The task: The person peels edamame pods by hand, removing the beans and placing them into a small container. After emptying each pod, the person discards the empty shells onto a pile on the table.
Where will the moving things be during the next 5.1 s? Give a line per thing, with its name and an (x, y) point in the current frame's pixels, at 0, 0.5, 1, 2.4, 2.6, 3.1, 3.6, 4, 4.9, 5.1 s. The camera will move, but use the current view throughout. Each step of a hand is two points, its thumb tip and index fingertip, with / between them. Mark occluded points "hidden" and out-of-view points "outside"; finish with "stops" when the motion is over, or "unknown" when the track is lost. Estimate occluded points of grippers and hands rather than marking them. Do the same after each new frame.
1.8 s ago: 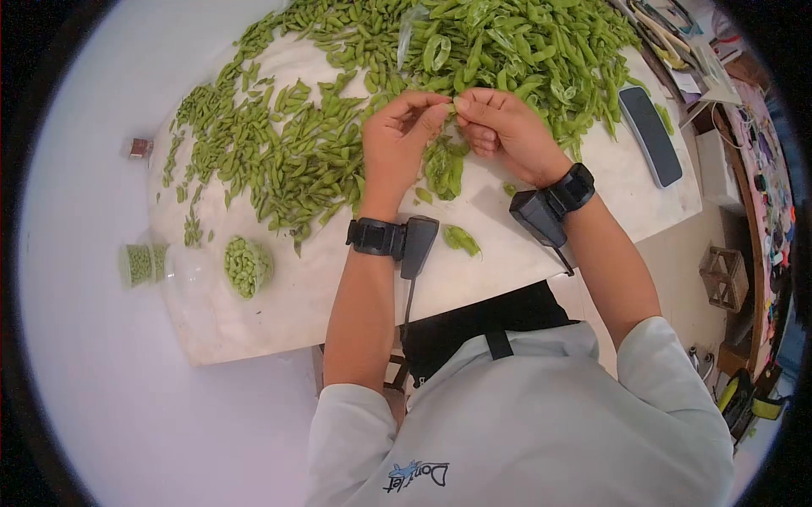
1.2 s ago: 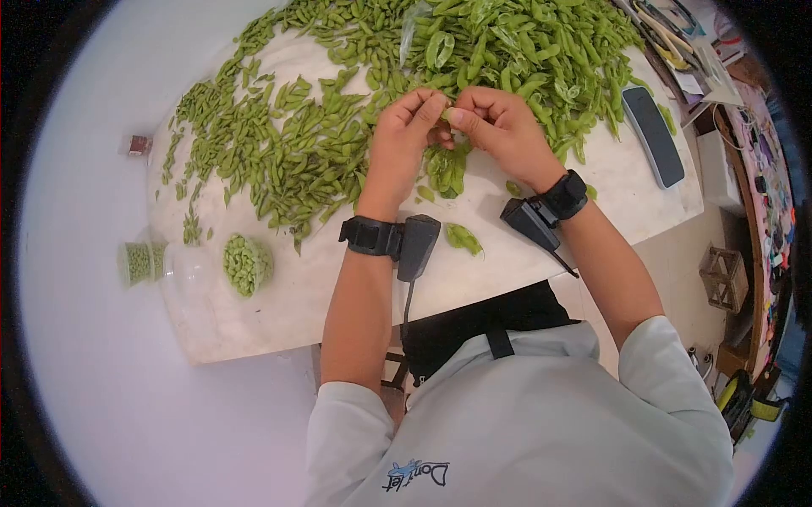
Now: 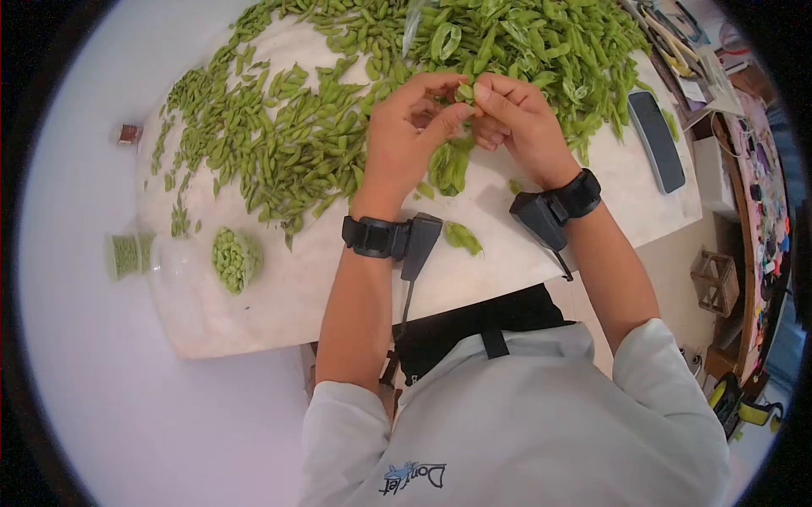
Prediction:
green edamame pod: (466, 93) (455, 99) (458, 99) (474, 73) hidden hidden hidden hidden hidden hidden
green edamame pod: hidden hidden hidden hidden hidden hidden hidden (304, 30) (450, 89) (461, 85)
left hand: (461, 107)/(461, 85) (450, 105)/(453, 85) (451, 103)/(455, 94) (401, 93)/(393, 89) (251, 198)/(242, 198) (235, 212)/(224, 191) (270, 77)/(271, 66) (305, 45)/(310, 34) (445, 94)/(439, 91) (447, 94)/(441, 90)
right hand: (481, 88)/(482, 116) (469, 93)/(468, 122) (468, 89)/(463, 126) (486, 75)/(474, 99) (494, 66)/(478, 61) (477, 88)/(460, 85) (473, 92)/(462, 89) (472, 91)/(461, 90) (464, 95)/(453, 106) (473, 87)/(459, 97)

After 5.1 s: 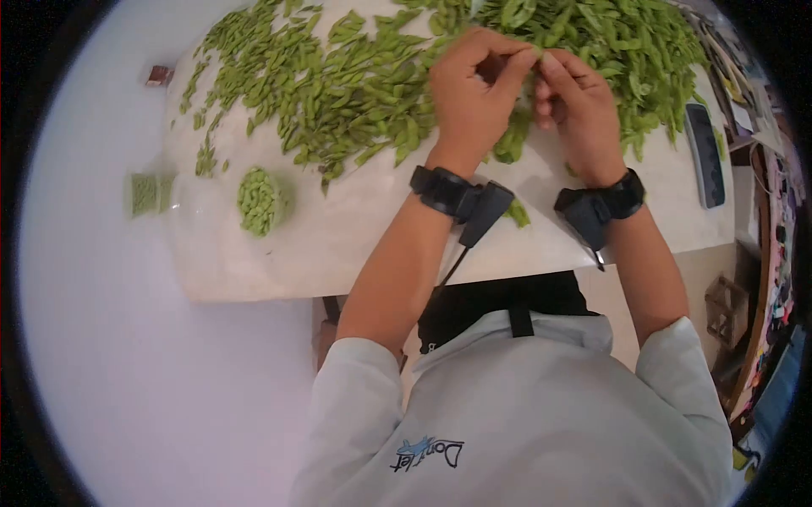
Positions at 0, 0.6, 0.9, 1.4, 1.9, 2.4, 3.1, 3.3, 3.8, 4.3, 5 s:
green edamame pod: (538, 53) (536, 53) (533, 57) (519, 62) (526, 47) (528, 55) (529, 54) (534, 56) (536, 58) (532, 60) (525, 60)
left hand: (522, 60)/(516, 54) (519, 48)/(526, 46) (522, 58)/(525, 45) (515, 64)/(519, 49) (501, 48)/(507, 41) (501, 56)/(508, 47) (509, 60)/(519, 56) (528, 60)/(542, 68) (528, 58)/(536, 75) (525, 61)/(532, 71) (518, 69)/(524, 57)
right hand: (551, 58)/(533, 65) (554, 61)/(534, 76) (547, 65)/(532, 74) (535, 70)/(521, 78) (550, 66)/(533, 87) (548, 70)/(540, 98) (550, 69)/(539, 97) (551, 63)/(546, 95) (555, 63)/(551, 99) (553, 66)/(553, 100) (546, 69)/(551, 104)

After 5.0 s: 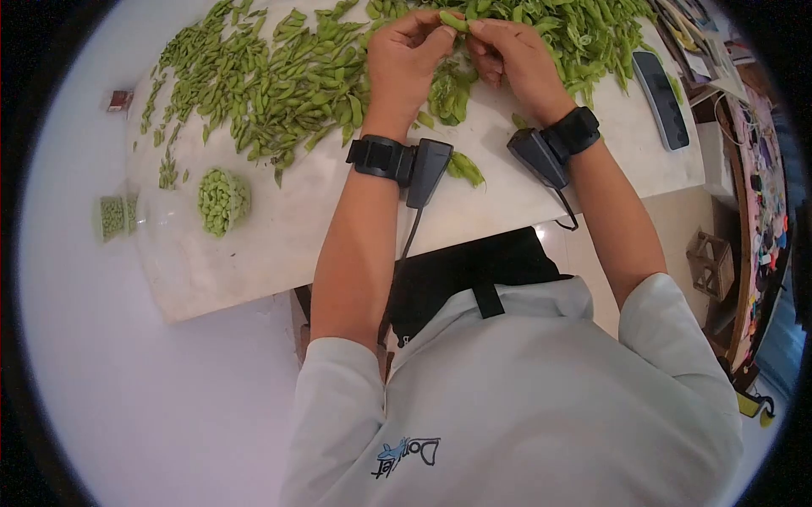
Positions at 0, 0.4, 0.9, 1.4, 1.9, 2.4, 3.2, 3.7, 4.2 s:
left hand: (448, 31)/(454, 20) (456, 16)/(464, 28) (454, 31)/(459, 31) (458, 24)/(463, 29) (461, 25)/(465, 33) (459, 26)/(471, 28) (452, 10)/(460, 3) (451, 19)/(466, 19) (454, 18)/(455, 2)
right hand: (474, 25)/(485, 58) (481, 17)/(485, 52) (480, 18)/(486, 53) (476, 18)/(475, 55) (478, 16)/(472, 50) (476, 21)/(483, 55) (474, 25)/(474, 60) (462, 35)/(455, 63) (475, 23)/(469, 57)

